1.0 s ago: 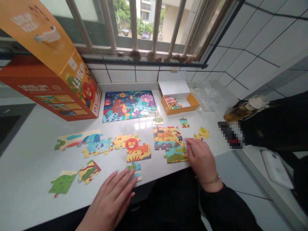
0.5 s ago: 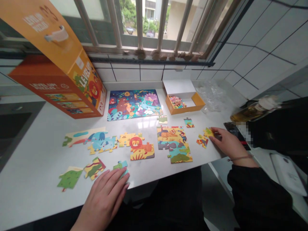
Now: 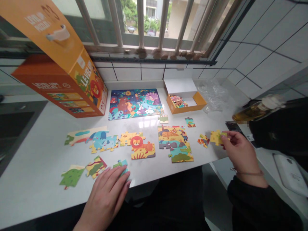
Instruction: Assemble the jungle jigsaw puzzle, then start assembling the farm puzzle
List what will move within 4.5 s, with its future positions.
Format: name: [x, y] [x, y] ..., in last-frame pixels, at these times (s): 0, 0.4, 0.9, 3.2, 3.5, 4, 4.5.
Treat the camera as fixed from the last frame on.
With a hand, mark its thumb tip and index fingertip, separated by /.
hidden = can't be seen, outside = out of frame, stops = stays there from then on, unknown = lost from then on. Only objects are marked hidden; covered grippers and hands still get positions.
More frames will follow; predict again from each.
yellow puzzle piece with green plant: [217, 137] [166, 160] [164, 161] [215, 135] stops
teal and orange puzzle piece: [190, 122] [190, 122] [190, 122] [189, 122] [191, 125] [168, 160] [169, 158]
left hand: [125, 183]/[130, 176] [159, 170]/[159, 162] [156, 167]/[158, 159] [164, 220]/[170, 201] [151, 178]/[153, 162] [162, 176]/[167, 161] [163, 173]/[167, 164]
right hand: [219, 135]/[221, 134] [171, 159]/[175, 163] [167, 168]/[172, 165] [188, 126]/[193, 121] [190, 130]/[196, 125] [168, 164]/[169, 160] [176, 162]/[173, 156]

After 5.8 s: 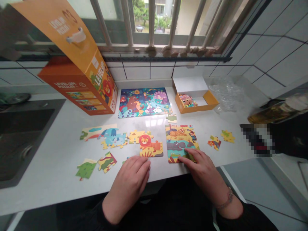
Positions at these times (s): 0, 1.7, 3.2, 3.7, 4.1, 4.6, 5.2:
lion puzzle section: [147, 143] [147, 143] [147, 143] [147, 143] [148, 141] [145, 129] [146, 128]
hippo and pond puzzle section: [182, 142] [182, 142] [182, 142] [182, 142] [181, 143] [178, 147] [185, 153]
right hand: [191, 163]/[179, 158] [199, 144]/[200, 148] [200, 143]/[200, 148] [197, 144]/[193, 139] [181, 152]/[177, 139] [177, 161]/[173, 146] [185, 169]/[180, 154]

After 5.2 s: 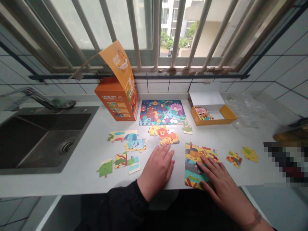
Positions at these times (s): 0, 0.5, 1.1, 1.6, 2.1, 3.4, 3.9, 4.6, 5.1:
lion puzzle section: [165, 134] [165, 134] [166, 135] [179, 137] [193, 158] [194, 162] [192, 159] stops
hippo and pond puzzle section: [202, 164] [192, 175] [179, 174] [156, 169] [159, 155] [161, 150] stops
left hand: [172, 163]/[175, 152] [194, 199]/[194, 173] [196, 205]/[194, 173] [165, 198]/[171, 169] [170, 179]/[171, 155] [172, 174]/[172, 153] [173, 175]/[174, 154] [176, 174]/[177, 152] [175, 175]/[175, 154]
right hand: [202, 181]/[197, 164] [202, 175]/[191, 162] [160, 143]/[153, 133] [176, 146]/[167, 136] [189, 168]/[181, 154] [184, 158]/[180, 150] [181, 157]/[177, 153] stops

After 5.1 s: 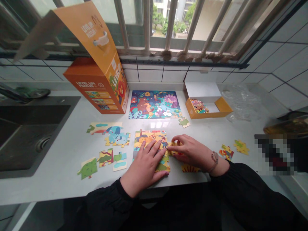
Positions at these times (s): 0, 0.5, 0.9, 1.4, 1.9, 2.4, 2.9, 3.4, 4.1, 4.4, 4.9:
yellow and orange lion cub puzzle piece: [226, 151] [226, 151] [226, 151] [228, 151] [222, 153] [177, 162] [174, 162] [174, 162] [200, 144] [211, 142] [196, 143]
left hand: [167, 173]/[167, 150] [168, 172]/[168, 150] [167, 170]/[169, 151] [168, 166]/[169, 148] [161, 172]/[165, 165] [164, 177]/[168, 167] [166, 178]/[170, 167] [165, 178]/[170, 166] [165, 177]/[170, 167] stops
right hand: [175, 154]/[168, 149] [183, 151]/[175, 144] [191, 172]/[187, 154] [220, 156]/[223, 145] [221, 161]/[223, 153] [182, 166]/[180, 156] [179, 166]/[178, 161] [179, 166]/[178, 160] [201, 152]/[206, 148] [212, 147]/[218, 146] [200, 148]/[199, 144]

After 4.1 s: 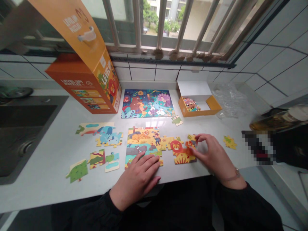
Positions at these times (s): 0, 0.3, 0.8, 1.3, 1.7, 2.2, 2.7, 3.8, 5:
yellow puzzle piece with green plant: [230, 142] [230, 142] [230, 142] [230, 142] [230, 142] [230, 142] [228, 145] [165, 156] [164, 160]
yellow and orange lion cub puzzle piece: [191, 141] [202, 139] [187, 140] stops
left hand: [157, 176]/[162, 165] [157, 175]/[163, 165] [157, 174]/[163, 165] [156, 173]/[162, 165] [156, 173]/[162, 164] [157, 173]/[163, 165] [155, 176]/[153, 181] [160, 182]/[165, 166] [161, 187]/[165, 172]
right hand: [193, 149]/[197, 145] [203, 144]/[208, 142] [191, 145]/[190, 141] [190, 146]/[186, 145] [189, 147]/[185, 148] [208, 141]/[204, 137] [224, 146]/[229, 141] [171, 151]/[170, 150] [172, 159]/[165, 155]

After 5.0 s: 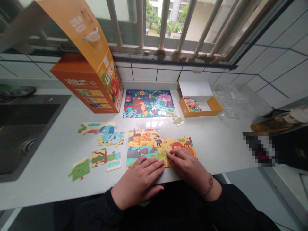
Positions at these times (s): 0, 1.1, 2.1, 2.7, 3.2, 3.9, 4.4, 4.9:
small green and cream puzzle piece: [179, 121] [166, 130] [202, 135] [202, 139] stops
tree trunk puzzle piece: [99, 157] [99, 157] [99, 157] [97, 159] [91, 158] [86, 158] stops
left hand: [162, 187]/[166, 171] [162, 186]/[164, 173] [156, 181]/[160, 175] [100, 163]/[96, 148] [95, 162]/[90, 154] [76, 133]/[73, 132] [86, 154]/[83, 144] [91, 134]/[95, 125]
right hand: [173, 158]/[166, 154] [168, 129]/[162, 128] [201, 131]/[198, 130] [183, 156]/[180, 153] [183, 161]/[179, 157] [131, 158]/[133, 156] [123, 163]/[125, 158] [113, 149]/[111, 138]

